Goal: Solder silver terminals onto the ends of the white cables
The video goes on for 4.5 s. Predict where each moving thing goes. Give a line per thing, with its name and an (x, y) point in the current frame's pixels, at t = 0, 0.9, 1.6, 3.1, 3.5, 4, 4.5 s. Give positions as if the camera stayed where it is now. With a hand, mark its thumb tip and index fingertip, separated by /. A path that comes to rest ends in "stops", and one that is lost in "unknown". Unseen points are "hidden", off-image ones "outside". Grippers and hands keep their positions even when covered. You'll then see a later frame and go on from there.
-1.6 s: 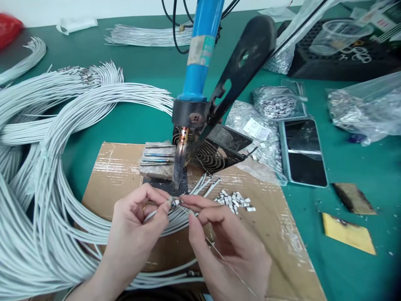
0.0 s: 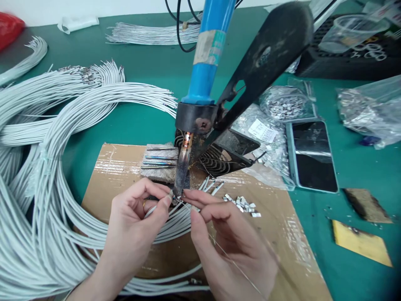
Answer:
right hand: (192, 209)/(196, 225) (191, 211)/(194, 224) (189, 211)/(192, 223) stops

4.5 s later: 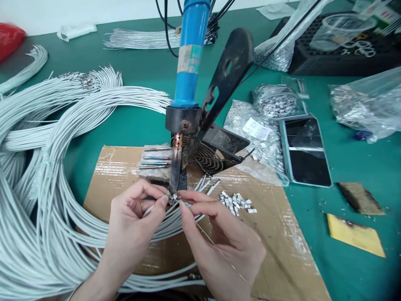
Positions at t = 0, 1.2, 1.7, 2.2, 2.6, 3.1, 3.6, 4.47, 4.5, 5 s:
white cable with silver terminal: (149, 211) (148, 212) (149, 213) (148, 212) (149, 213) (157, 229) (166, 267) (166, 279) (166, 279) (175, 293)
thin solder wire: (217, 248) (215, 248) (216, 249) (215, 250) (216, 251) (222, 261) (233, 291) outside outside outside
left hand: (169, 198)/(164, 206) (170, 200)/(166, 205) (172, 199)/(167, 206) (170, 202)/(166, 206) (171, 200)/(166, 206) (176, 218)/(168, 230) (184, 253)/(175, 255) (185, 265)/(175, 263) (185, 265)/(175, 264) (186, 278)/(193, 290)
right hand: (183, 206)/(185, 218) (183, 207)/(183, 217) (183, 205)/(181, 216) (183, 206)/(180, 216) (183, 206)/(181, 216) (191, 212)/(187, 231) (191, 230)/(191, 255) (196, 240)/(195, 268) (196, 240)/(195, 269) (330, 273)/(256, 237)

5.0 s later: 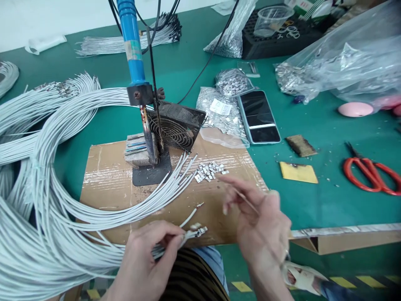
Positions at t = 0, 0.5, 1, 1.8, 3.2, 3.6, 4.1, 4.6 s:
white cable with silver terminal: (169, 245) (177, 241) (177, 241) hidden hidden hidden hidden hidden
thin solder wire: (260, 215) (271, 204) (244, 195) (210, 223) (221, 204) (204, 232) (209, 229) (210, 229)
left hand: (177, 233)/(184, 240) (142, 220)/(150, 218) unknown
right hand: (263, 188)/(221, 184) (267, 180)/(233, 189) (241, 180)/(211, 190) (170, 215)/(166, 214) (193, 192)/(195, 210) (175, 209)/(192, 236) (174, 217)/(165, 219) (175, 222)/(170, 223)

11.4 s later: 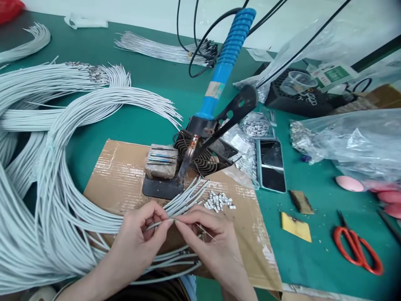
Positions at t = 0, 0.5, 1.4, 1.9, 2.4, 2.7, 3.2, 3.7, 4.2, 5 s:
thin solder wire: (213, 238) (200, 242) (206, 251) (252, 253) (249, 245) (237, 241) (212, 244) (212, 243) (214, 242) (211, 244)
white cable: (155, 224) (156, 225) (153, 235) (142, 217) (144, 216) (147, 218) (150, 219) stops
small silver terminal: hidden hidden hidden (216, 208) (218, 209) (206, 211) (173, 213) (174, 215) stops
left hand: (171, 217)/(167, 230) (170, 209)/(166, 224) (172, 220)/(167, 231) (159, 203)/(155, 208) (166, 204)/(160, 209) (169, 208)/(163, 214) (171, 209)/(164, 217) (171, 211)/(165, 219) stops
right hand: (176, 220)/(172, 227) (175, 219)/(171, 222) (175, 220)/(177, 239) (220, 210)/(218, 207) (221, 210)/(222, 211) (205, 213)/(203, 209) (175, 217)/(171, 212) (176, 216)/(171, 213) (177, 218)/(173, 217) (178, 216)/(177, 217)

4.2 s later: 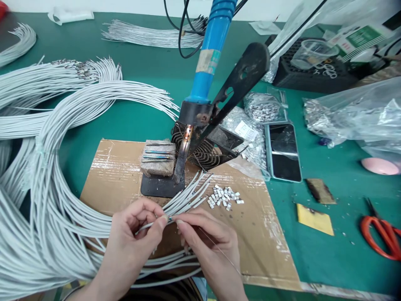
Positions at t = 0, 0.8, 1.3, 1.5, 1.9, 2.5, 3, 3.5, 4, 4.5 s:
thin solder wire: (217, 247) (215, 248) (219, 248) (219, 249) (218, 251) (216, 242) (207, 233) (208, 231) (213, 229) (215, 230)
white cable: (147, 226) (147, 226) (151, 228) (151, 227) (151, 223) (147, 210) (151, 204) (151, 201) (153, 196) (153, 197)
small silver terminal: (174, 218) (176, 217) (175, 220) (175, 220) (179, 217) (173, 201) (174, 192) (174, 190) (177, 188) (177, 187)
left hand: (170, 216)/(164, 222) (170, 216)/(164, 222) (174, 223)/(169, 230) (171, 220)/(167, 230) (172, 217)/(169, 225) (168, 201)/(163, 208) (164, 194)/(164, 201) (166, 190)/(166, 198) (172, 189)/(170, 192) (172, 188)/(170, 194)
right hand: (176, 220)/(170, 220) (177, 217)/(176, 218) (177, 215)/(173, 214) (176, 215)/(173, 212) (199, 212)/(183, 199) (198, 206)/(195, 224) (187, 204)/(189, 218) (187, 202)/(188, 214) (190, 198)/(191, 212) (189, 198)/(192, 211)

